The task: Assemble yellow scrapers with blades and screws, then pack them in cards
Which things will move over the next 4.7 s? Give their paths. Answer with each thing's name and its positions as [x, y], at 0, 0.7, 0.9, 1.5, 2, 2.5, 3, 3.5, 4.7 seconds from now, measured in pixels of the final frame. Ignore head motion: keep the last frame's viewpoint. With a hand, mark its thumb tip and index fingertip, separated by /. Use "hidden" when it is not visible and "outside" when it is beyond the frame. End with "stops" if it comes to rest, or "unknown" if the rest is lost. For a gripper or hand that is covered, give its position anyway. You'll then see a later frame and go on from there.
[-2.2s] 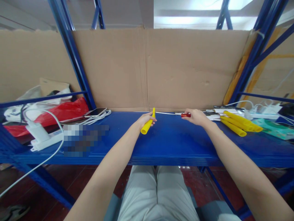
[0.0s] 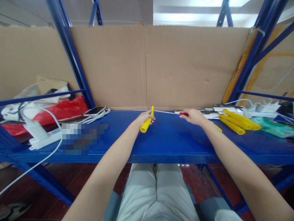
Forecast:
red-handled screwdriver: [175, 113] [176, 114] [176, 114] [176, 113] [176, 114] [175, 114] [175, 115] [178, 120] [180, 121]
left hand: [153, 118]/[151, 110] [154, 118]/[151, 110] [154, 118]/[151, 110] [153, 118]/[151, 110] [153, 118]/[151, 110] [153, 118]/[152, 110] [154, 118]/[151, 110] [151, 117]/[147, 109] [145, 104]/[149, 102]
right hand: [180, 115]/[181, 115] [180, 116]/[182, 117] [180, 117]/[182, 114] [179, 116]/[181, 116] [180, 117]/[182, 117] [180, 117]/[181, 117] [180, 118]/[182, 119] [184, 123]/[186, 122] [184, 118]/[184, 119]

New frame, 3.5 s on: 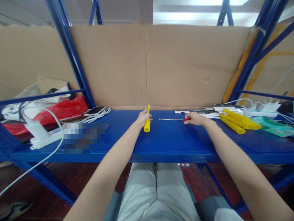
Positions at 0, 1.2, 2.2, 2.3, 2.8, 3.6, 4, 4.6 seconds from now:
black and white packaging card: [182, 112] [182, 112] [178, 113] [178, 114] [177, 101] [168, 115] [168, 114] [172, 109]
left hand: [151, 116]/[147, 108] [146, 104]/[149, 102] [146, 116]/[150, 114] [146, 116]/[150, 114] [144, 117]/[149, 116] [145, 117]/[150, 116] [145, 118]/[150, 117] [144, 117]/[148, 118]

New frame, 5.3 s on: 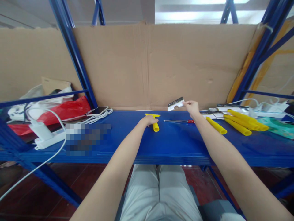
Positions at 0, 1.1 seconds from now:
yellow plastic scraper: [154, 122] [142, 111]
black and white packaging card: [176, 104] [163, 110]
left hand: [158, 119]/[157, 120] [139, 108]/[141, 108]
right hand: [182, 101]/[183, 104] [170, 108]/[171, 108]

